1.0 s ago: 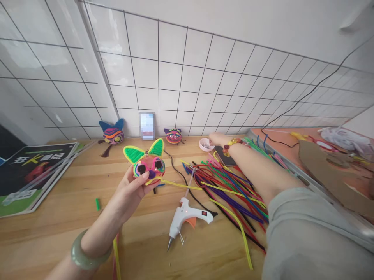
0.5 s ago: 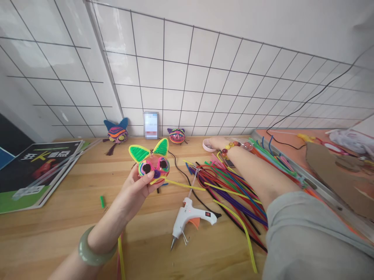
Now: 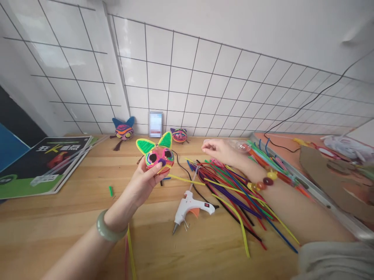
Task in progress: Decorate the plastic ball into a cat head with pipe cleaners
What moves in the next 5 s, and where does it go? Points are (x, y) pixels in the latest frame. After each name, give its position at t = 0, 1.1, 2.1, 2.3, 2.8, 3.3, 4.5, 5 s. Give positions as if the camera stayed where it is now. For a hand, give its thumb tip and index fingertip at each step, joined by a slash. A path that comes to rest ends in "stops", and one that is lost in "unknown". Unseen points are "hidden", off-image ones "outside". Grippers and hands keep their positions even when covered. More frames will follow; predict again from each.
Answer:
left hand: (164, 163)/(159, 154) (159, 160)/(174, 166) (161, 173)/(151, 158) (160, 171)/(152, 158) (162, 166)/(156, 158) (144, 164)/(140, 159) (149, 163)/(141, 170) (160, 156)/(157, 158)
right hand: (203, 150)/(202, 152) (164, 191)/(163, 196) (204, 211)/(201, 217) (213, 208)/(210, 214) (208, 212)/(205, 217) (187, 214)/(186, 221) (193, 184)/(189, 182) (165, 156)/(165, 152)

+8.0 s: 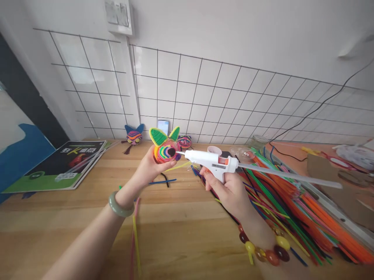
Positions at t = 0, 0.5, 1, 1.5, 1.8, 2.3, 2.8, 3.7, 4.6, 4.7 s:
white hot glue gun: (213, 161) (210, 167) (209, 168) (209, 168) (209, 168) (209, 169) (221, 166) (210, 160) (216, 157) (214, 157)
right hand: (205, 171)/(204, 178) (204, 177)/(202, 166) (203, 179)/(202, 166) (203, 179)/(202, 164) (203, 179)/(200, 166) (204, 180)/(201, 166) (208, 176)/(206, 170) (203, 168)/(203, 174) (213, 165)/(207, 172) (211, 168)/(207, 175)

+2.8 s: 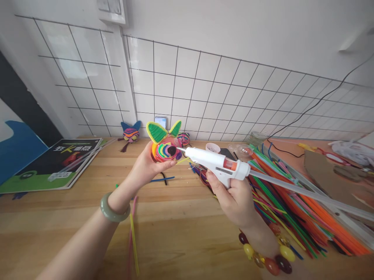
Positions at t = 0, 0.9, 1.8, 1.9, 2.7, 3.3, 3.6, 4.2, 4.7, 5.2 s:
pipe cleaner cat head with green ears: (165, 148) (168, 150) (162, 146) (160, 146) (169, 152) (171, 153) stops
white hot glue gun: (221, 164) (209, 157) (216, 154) (214, 155) (187, 197) stops
left hand: (176, 162)/(167, 144) (178, 163)/(170, 148) (174, 157)/(168, 146) (171, 155)/(166, 147) (167, 149)/(180, 156) (179, 157)/(177, 163) (187, 163)/(184, 156) (187, 165)/(183, 154) (186, 165)/(178, 151) (186, 164)/(177, 152)
right hand: (207, 174)/(204, 168) (201, 166)/(202, 172) (212, 163)/(206, 169) (210, 166)/(205, 173) (175, 170)/(171, 171) (186, 158)/(182, 161) (183, 155)/(177, 156) (186, 162)/(178, 153) stops

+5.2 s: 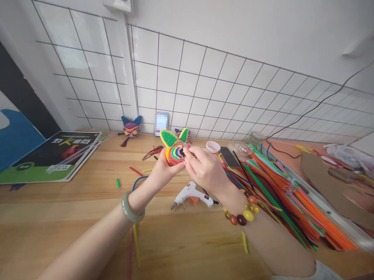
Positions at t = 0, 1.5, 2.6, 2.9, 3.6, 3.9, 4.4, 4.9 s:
pipe cleaner cat head with green ears: (175, 151) (177, 151) (176, 150) (174, 149) (171, 147) (171, 147) (177, 153) (184, 155)
tiny white bead: (182, 151) hidden (182, 150) (178, 148) (166, 145) (165, 147) (171, 150) (178, 155)
left hand: (188, 160)/(180, 148) (192, 161)/(188, 150) (190, 160)/(183, 148) (186, 158)/(182, 155) (173, 154)/(174, 157) (171, 156)/(174, 158) (180, 156)/(188, 158) (188, 162)/(195, 161)
right hand: (188, 158)/(183, 149) (188, 159)/(181, 151) (191, 156)/(188, 159) (190, 164)/(189, 168) (185, 213)/(178, 212) (184, 194)/(188, 203) (184, 176)/(178, 173) (186, 174)/(182, 173)

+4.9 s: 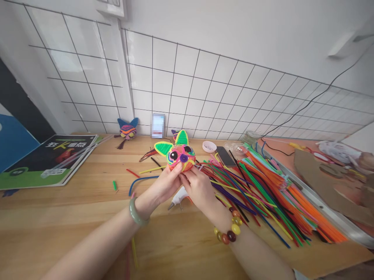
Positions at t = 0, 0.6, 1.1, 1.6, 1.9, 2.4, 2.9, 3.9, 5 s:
pipe cleaner cat head with green ears: (179, 156) (181, 156) (182, 158) (182, 159) (182, 158) (182, 156) (180, 158) (165, 151) (152, 145)
tiny white bead: (173, 156) (175, 159) (178, 160) (180, 160) (178, 158) (174, 157) (170, 159) (156, 153) (143, 147)
left hand: (183, 162)/(191, 161) (183, 171)/(192, 162) (186, 171)/(190, 159) (186, 172)/(190, 158) (184, 170)/(186, 155) (179, 165)/(186, 157) (184, 163)/(184, 155) (171, 153)/(166, 147) (158, 144)/(154, 138)
right hand: (182, 174)/(178, 174) (184, 177)/(182, 178) (201, 166)/(192, 166) (200, 166)/(195, 168) (202, 165)/(195, 163) (196, 171)/(183, 163) (196, 168)/(189, 168) (177, 234)/(177, 241) (176, 173)/(173, 171)

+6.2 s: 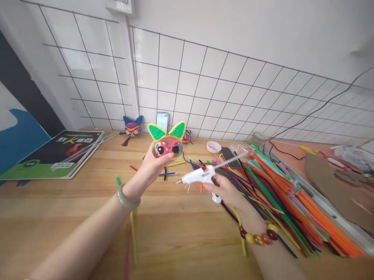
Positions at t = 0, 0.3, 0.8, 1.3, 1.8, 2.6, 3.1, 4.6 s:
pipe cleaner cat head with green ears: (168, 145) (173, 148) (178, 152) stops
white hot glue gun: (202, 177) (221, 172) (223, 181) (223, 180) (222, 180) (222, 180) (221, 180) (226, 177)
tiny white bead: (160, 149) (164, 152) (170, 157) (172, 158) (173, 158) (172, 157) stops
left hand: (176, 154)/(171, 140) (180, 157)/(174, 143) (186, 163)/(181, 147) (189, 165)/(182, 147) (187, 165)/(182, 148) (188, 164)/(183, 148) (187, 164)/(183, 148) (186, 162)/(182, 147)
right hand: (201, 184)/(202, 184) (218, 179)/(212, 181) (213, 187)/(213, 185) (213, 187)/(215, 187) (214, 186)/(215, 185) (213, 186)/(214, 184) (212, 187)/(214, 186) (217, 181)/(212, 186)

